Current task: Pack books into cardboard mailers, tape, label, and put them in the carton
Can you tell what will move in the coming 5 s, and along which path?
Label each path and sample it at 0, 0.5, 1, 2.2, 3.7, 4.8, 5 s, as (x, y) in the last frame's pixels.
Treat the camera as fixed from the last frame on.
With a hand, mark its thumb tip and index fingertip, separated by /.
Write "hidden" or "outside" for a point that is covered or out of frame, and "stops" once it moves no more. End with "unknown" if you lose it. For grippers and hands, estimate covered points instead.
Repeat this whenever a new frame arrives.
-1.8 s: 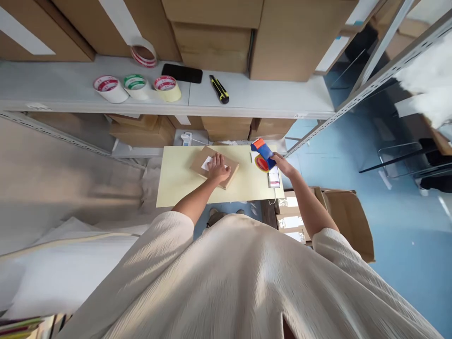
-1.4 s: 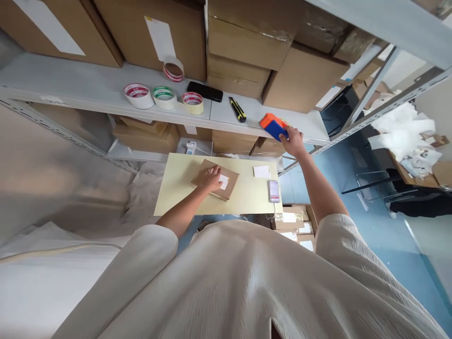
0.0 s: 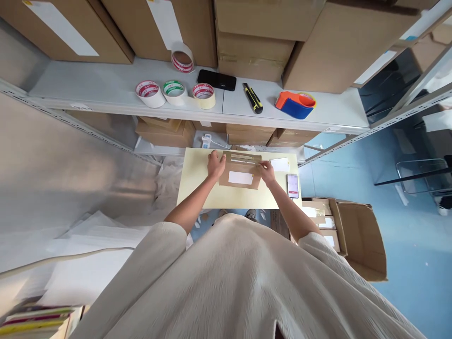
left hand: (223, 156)/(218, 151) (228, 173)/(233, 167) (243, 169)/(246, 168) (277, 170)/(276, 165) (276, 165)/(277, 166) (287, 161)/(290, 161) (284, 161)/(287, 163)
right hand: (257, 165)/(258, 163) (254, 180)/(255, 169) (279, 176)/(278, 174) (289, 167)/(287, 169) (290, 170)/(289, 170) (288, 162)/(285, 162) (287, 163)/(284, 163)

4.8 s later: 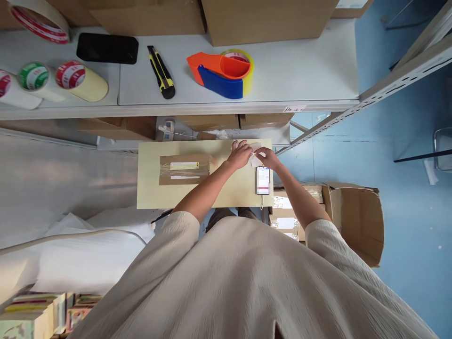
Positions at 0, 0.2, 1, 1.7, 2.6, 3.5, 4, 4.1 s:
white shipping label: (253, 156) (252, 156) (251, 156) (250, 157) (239, 149) (190, 150) (151, 177) (144, 178)
left hand: (252, 155)/(256, 154) (249, 154)/(252, 157) (247, 153)/(250, 156) (248, 152)/(250, 157) (236, 138)/(239, 141) (174, 145)/(176, 146) (144, 180)/(147, 178) (137, 181)/(139, 180)
right hand: (255, 154)/(253, 154) (256, 154)/(253, 155) (252, 154)/(251, 153) (249, 153)/(250, 154) (256, 157)/(253, 154) (191, 174)/(204, 172) (137, 188)/(155, 184) (129, 190)/(148, 185)

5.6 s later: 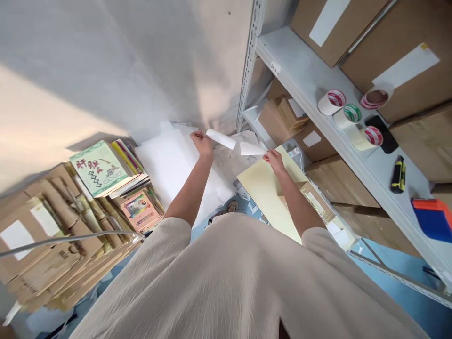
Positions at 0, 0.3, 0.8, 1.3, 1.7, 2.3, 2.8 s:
white shipping label: (252, 149) (244, 149) (235, 139) (279, 152) (319, 189) (317, 202) (310, 201)
white label backing paper: (221, 139) (213, 147) hidden hidden hidden hidden hidden
left hand: (209, 134)/(203, 131) (209, 138)/(202, 134) (228, 140)/(222, 136) (265, 147)/(259, 143) (309, 180)/(307, 174) (306, 196)/(311, 189) (299, 194)/(306, 192)
right hand: (264, 152)/(266, 155) (247, 148)/(248, 149) (237, 156)/(240, 140) (282, 162)/(283, 166) (324, 197)/(323, 205) (323, 213)/(329, 215) (316, 213)/(318, 210)

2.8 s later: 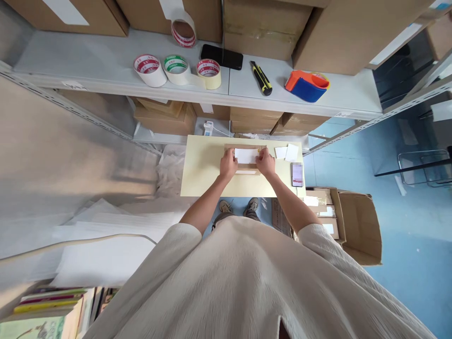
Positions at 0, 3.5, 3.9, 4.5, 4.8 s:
brown cardboard mailer: (246, 160) (307, 195) (318, 198) (315, 203) (315, 203)
white shipping label: (246, 155) (302, 196) (315, 198) (313, 202) (313, 202)
taped cardboard parcel with white label: (316, 199) (337, 196) (338, 200) stops
left hand: (234, 159)/(237, 153) (318, 203)/(320, 199) (324, 198)/(327, 194) (272, 195)/(275, 188) (238, 200)/(239, 190)
right hand: (259, 158)/(258, 154) (332, 207)/(332, 209) (342, 207)/(340, 207) (303, 192)/(300, 190) (266, 191)/(265, 188)

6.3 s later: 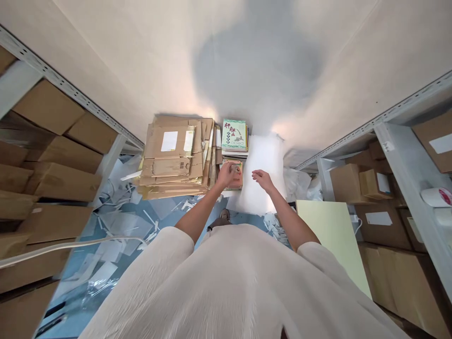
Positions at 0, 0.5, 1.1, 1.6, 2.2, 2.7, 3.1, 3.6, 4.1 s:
small pink book: (234, 174) (234, 173) (279, 190) (323, 257) (329, 266) (327, 260) stops
left hand: (233, 170)/(236, 165) (227, 171)/(231, 168) (268, 184)/(273, 181) (322, 238)/(327, 237) (323, 250)/(324, 253) (319, 245)/(324, 251) (318, 248)/(322, 252) (318, 251)/(324, 257) (316, 251)/(323, 256)
right hand: (253, 175)/(253, 174) (238, 175)/(242, 175) (283, 190)/(285, 193) (329, 259)/(325, 258) (334, 287)/(333, 282) (315, 261)/(318, 267) (324, 262)/(323, 265) (327, 266)/(325, 263) (327, 262)/(325, 264)

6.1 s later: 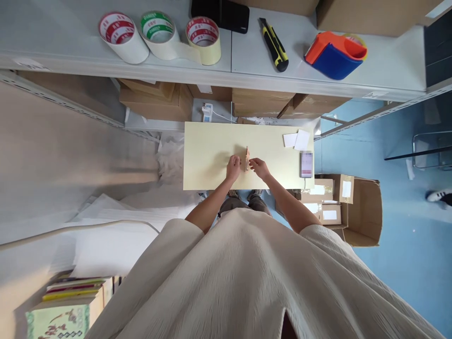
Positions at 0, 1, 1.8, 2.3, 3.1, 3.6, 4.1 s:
orange and blue tape dispenser: (335, 56) (335, 56) (335, 56) (335, 56) (331, 63) (298, 147) (288, 168)
small pink book: (247, 159) (214, 148) (195, 136) stops
right hand: (250, 161)/(249, 163) (228, 169)/(219, 157) (209, 160)/(201, 145) (237, 152)/(234, 141) (337, 75)/(336, 60) (299, 158)/(298, 153) (283, 176)/(283, 173)

